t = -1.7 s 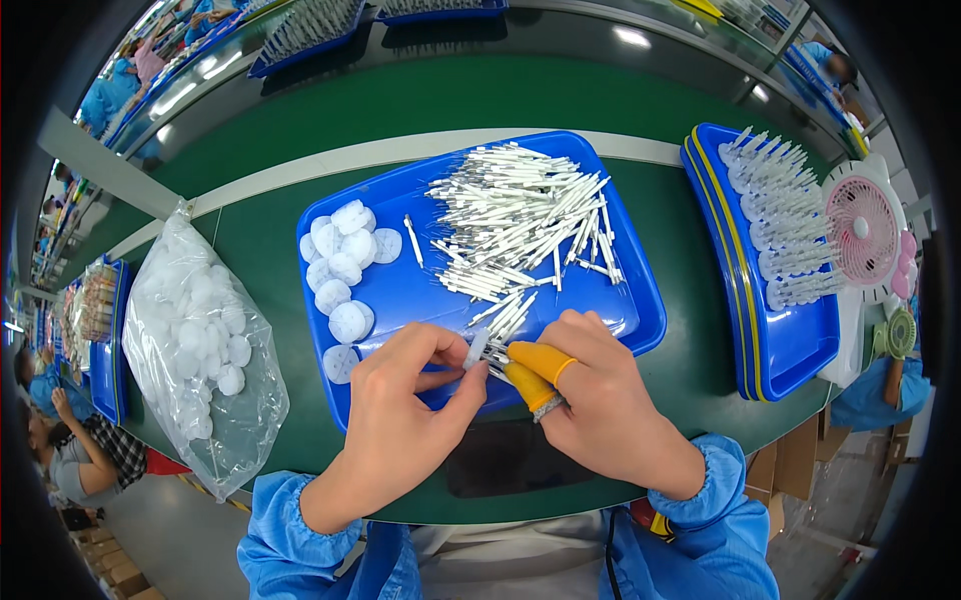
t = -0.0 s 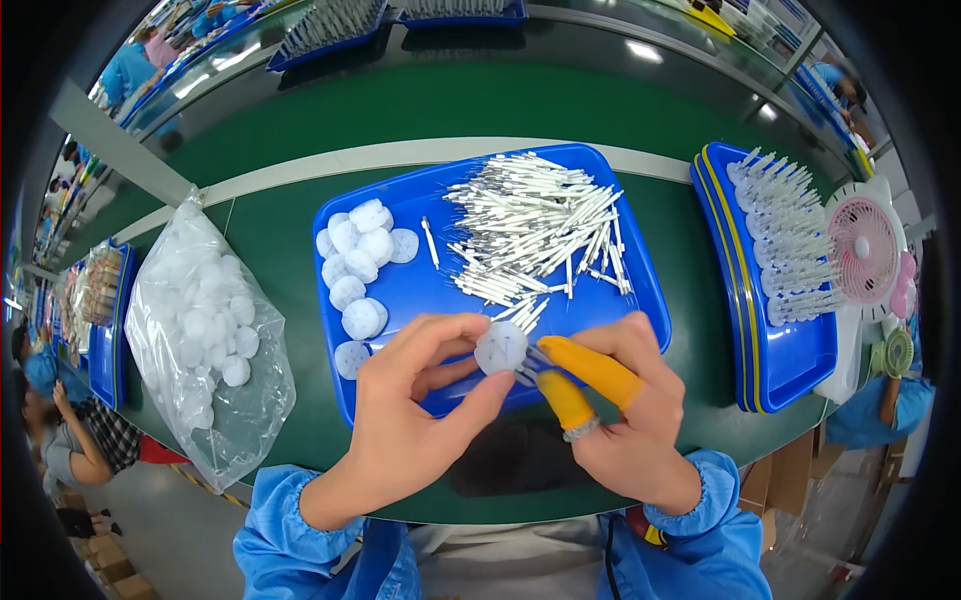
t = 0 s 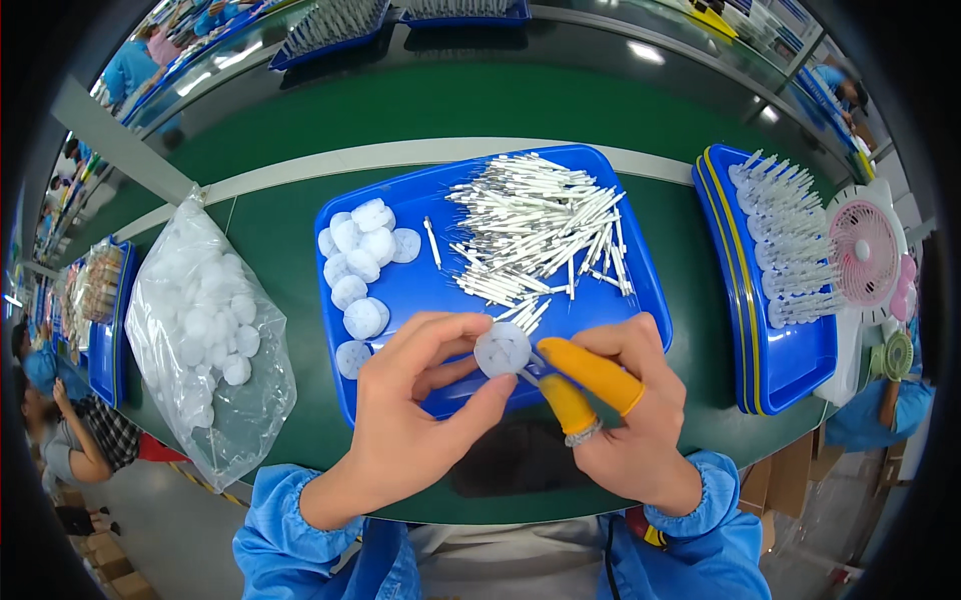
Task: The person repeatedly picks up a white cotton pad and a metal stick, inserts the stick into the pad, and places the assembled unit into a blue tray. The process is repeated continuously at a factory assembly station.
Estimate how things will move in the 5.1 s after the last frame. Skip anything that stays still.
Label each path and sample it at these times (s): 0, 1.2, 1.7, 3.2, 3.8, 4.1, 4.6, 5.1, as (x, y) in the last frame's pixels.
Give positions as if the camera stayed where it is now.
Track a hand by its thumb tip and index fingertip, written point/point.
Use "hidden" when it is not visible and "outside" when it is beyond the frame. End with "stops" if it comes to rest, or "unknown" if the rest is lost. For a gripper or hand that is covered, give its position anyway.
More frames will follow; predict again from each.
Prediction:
white round pad with sticks: (503, 349) (508, 366) (509, 365) (515, 368) (527, 383) (705, 378) (817, 325) (825, 327)
white round pad: hidden (372, 391) (372, 391) (372, 391) hidden hidden hidden (399, 397)
left hand: (503, 383)/(491, 319) (512, 398)/(503, 325) (505, 399)/(500, 322) (512, 403)/(510, 323) (519, 427)/(512, 331) (527, 436)/(501, 346) (431, 361)/(428, 332) (402, 409)/(382, 381)
right hand: (562, 394)/(540, 355) (574, 409)/(537, 361) (580, 415)/(546, 369) (565, 423)/(531, 381) (552, 408)/(551, 355) (713, 391)/(722, 362) (831, 331)/(834, 309) (659, 375)/(662, 348)

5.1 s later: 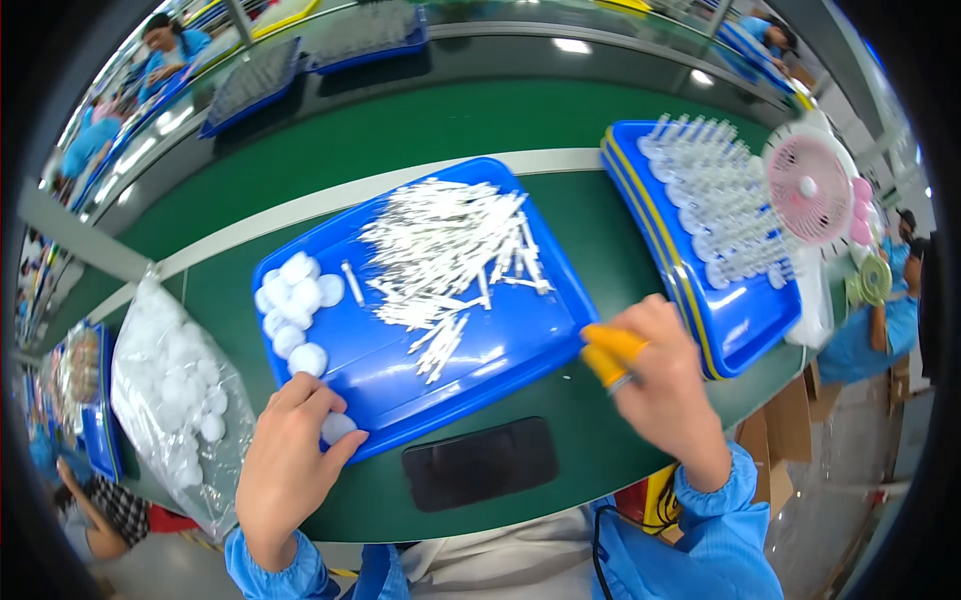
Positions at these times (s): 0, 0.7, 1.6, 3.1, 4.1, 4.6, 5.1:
white round pad: (338, 429) (355, 361) (401, 377) (362, 368) (395, 380) (390, 387) (354, 364)
thin white stick: hidden (448, 377) (446, 381) (413, 393) hidden hidden (413, 388)
left hand: (357, 440)/(334, 418) (379, 364)/(382, 352) (417, 391)/(402, 382) (381, 379)/(375, 356) (413, 393)/(405, 383) (415, 401)/(405, 383) (378, 372)/(373, 360)
right hand: (599, 364)/(592, 338) (485, 389)/(466, 372) (491, 417)/(459, 379) (482, 364)/(476, 357) (477, 422)/(453, 396) (461, 422)/(439, 393) (482, 371)/(460, 352)

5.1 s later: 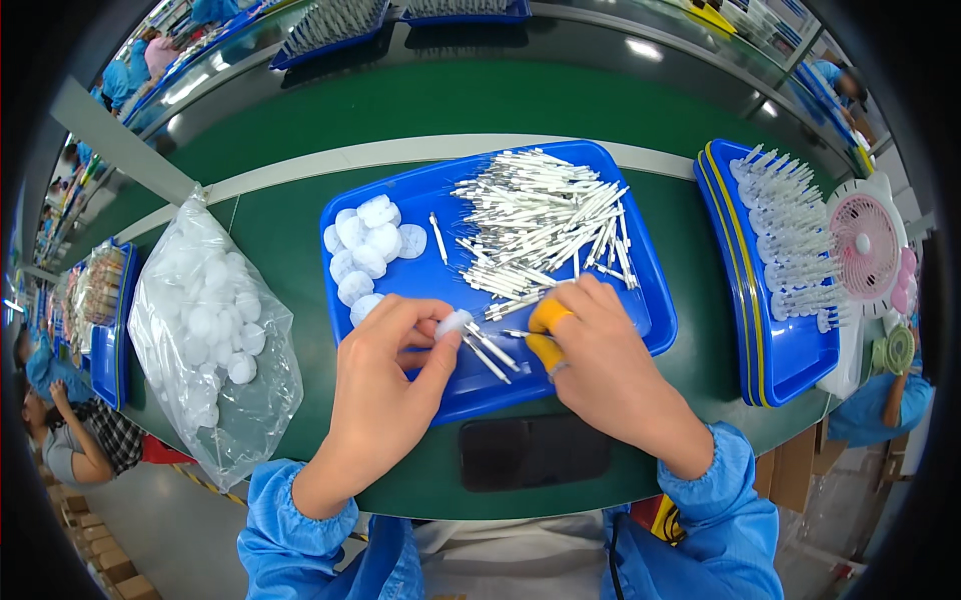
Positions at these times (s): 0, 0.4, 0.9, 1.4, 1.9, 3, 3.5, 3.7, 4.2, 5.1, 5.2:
white round pad: (453, 324) (481, 346) (485, 349) (483, 354) (451, 326) (479, 349) (486, 345) (490, 345) (488, 339) (492, 346) (494, 348)
thin white stick: (486, 360) (498, 391) (487, 386) (477, 381) (467, 375) hidden hidden hidden hidden hidden hidden
thin white stick: (495, 349) (511, 388) (500, 381) (490, 374) (479, 368) hidden hidden hidden hidden hidden hidden
thin white stick: (518, 333) (500, 356) (502, 358) (493, 358) (486, 358) hidden hidden hidden hidden hidden hidden
thin white stick: hidden hidden hidden hidden (518, 330) (494, 355) (498, 353) (500, 353) hidden hidden hidden
left hand: (452, 336)/(448, 323) (479, 359)/(480, 339) (482, 363)/(475, 349) (480, 374)/(476, 354) (450, 340)/(444, 324) (470, 365)/(469, 351) (482, 367)/(476, 347) (487, 371)/(483, 345) (500, 371)/(485, 309) (501, 380)/(481, 303) (500, 383)/(484, 306)
right hand: (555, 354)/(538, 330) (553, 403)/(528, 373) (535, 392)/(513, 360) (524, 404)/(516, 384) (555, 352)/(540, 332) (531, 405)/(516, 372) (535, 383)/(505, 353) (538, 389)/(515, 363) (556, 392)/(525, 345) (566, 415)/(522, 365) (567, 411)/(528, 354)

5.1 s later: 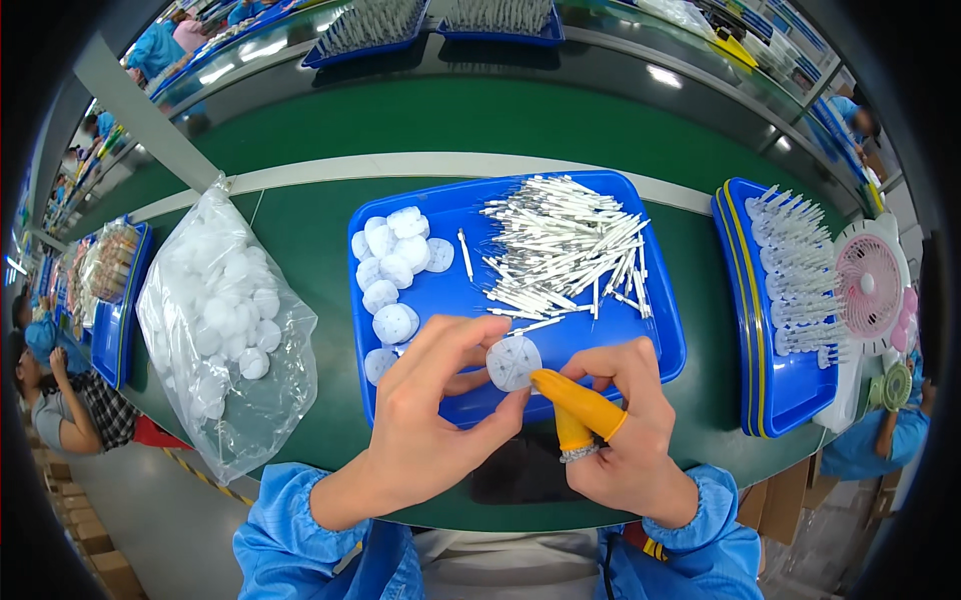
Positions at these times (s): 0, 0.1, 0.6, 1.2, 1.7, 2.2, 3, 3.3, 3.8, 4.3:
white round pad: (514, 363) (515, 365) (525, 373) (530, 381) (529, 380) (529, 380) (676, 404) (829, 382) stops
left hand: (518, 396)/(507, 320) (517, 399)/(510, 324) (523, 405)/(519, 330) (524, 414)/(530, 337) (525, 414)/(527, 332) (525, 412)/(528, 333) (520, 429)/(513, 350) (497, 412)/(508, 366) (402, 346)/(394, 315) (405, 331)/(393, 291)
right hand: (577, 433)/(542, 382) (578, 429)/(548, 373) (577, 424)/(550, 376) (577, 424)/(542, 376) (577, 436)/(548, 394) (574, 434)/(550, 402) (667, 411)/(674, 383) (827, 385)/(828, 372) (839, 388)/(851, 371) (648, 339)/(638, 314)

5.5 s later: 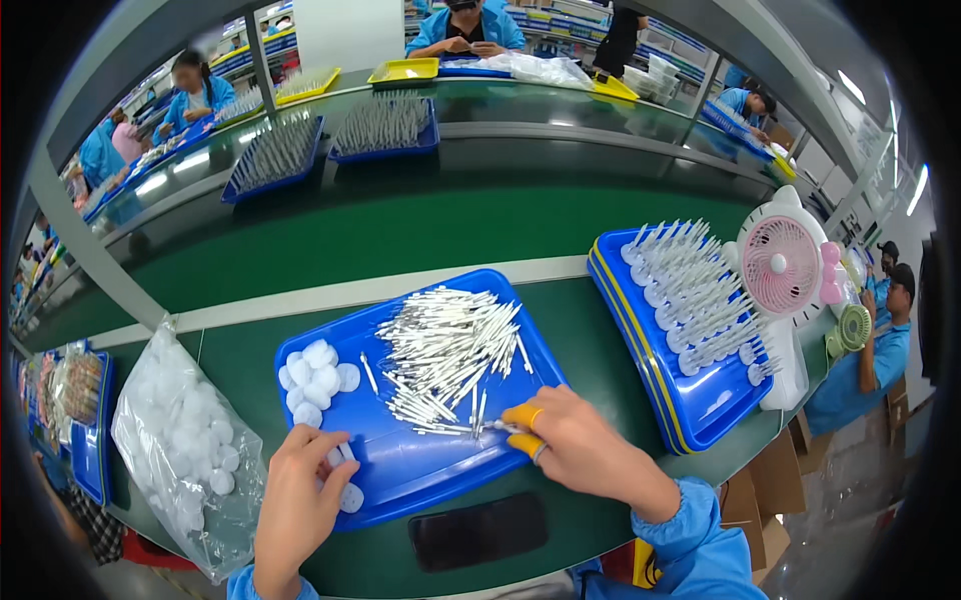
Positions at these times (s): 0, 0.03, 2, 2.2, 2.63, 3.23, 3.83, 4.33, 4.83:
white round pad: (339, 453) (342, 454) (424, 450) (427, 452) (426, 460) (420, 448) (433, 455) (435, 456) (439, 465)
thin white stick: (500, 426) (502, 428) (443, 456) (442, 457) (438, 466) (446, 471) (466, 493) (461, 488) (456, 484)
thin white stick: hidden hidden hidden hidden hidden (511, 420) (449, 466) (452, 461) (450, 469)
left hand: (351, 468)/(343, 439) (349, 470)/(344, 440) (426, 463)/(411, 456) (426, 467)/(417, 456) (430, 473)/(423, 461) (420, 458)/(417, 444) (431, 469)/(433, 451) (440, 469)/(431, 456) (437, 480)/(435, 466)
right hand: (525, 442)/(508, 422) (520, 446)/(501, 423) (481, 486)/(448, 450) (475, 483)/(443, 450) (466, 486)/(443, 462) (545, 430)/(531, 419) (493, 498)/(460, 471) (486, 485)/(459, 458) (475, 499)/(456, 474)

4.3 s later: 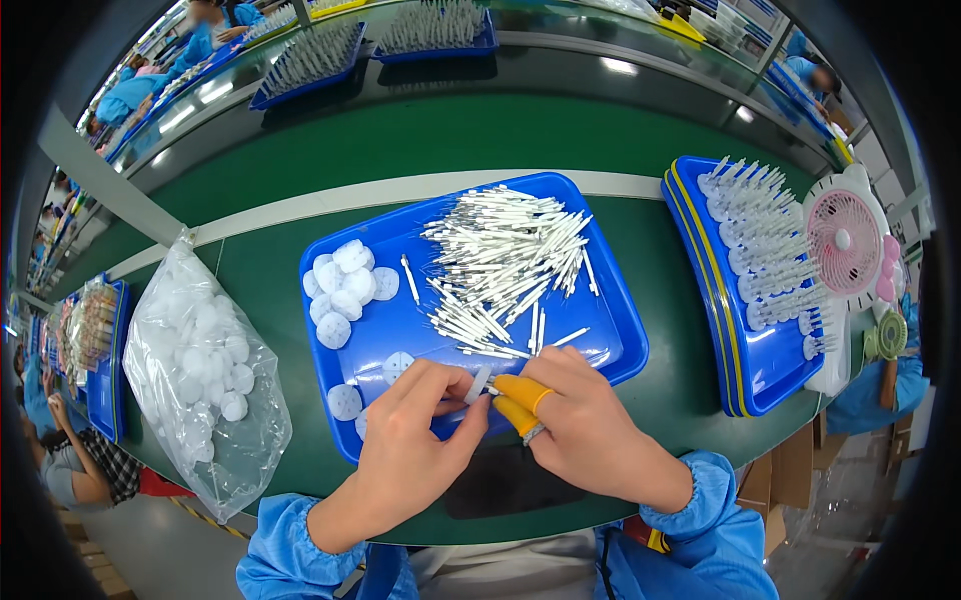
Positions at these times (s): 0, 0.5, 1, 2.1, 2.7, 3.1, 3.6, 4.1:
thin white stick: (494, 391) (491, 401) (499, 406) (510, 415) (507, 412) (505, 411) (500, 418) (506, 411)
thin white stick: hidden hidden (559, 363) (501, 396) (493, 403) (511, 406) (505, 404) hidden
thin white stick: hidden hidden hidden (541, 335) (541, 335) (541, 335) (489, 385) (494, 389)
right hand: (529, 422)/(504, 389) (515, 439)/(498, 408) (591, 380)/(572, 360) (549, 440)/(523, 405) (523, 428)/(500, 401) (551, 387)/(528, 361) (544, 430)/(514, 400) (540, 428)/(517, 395)

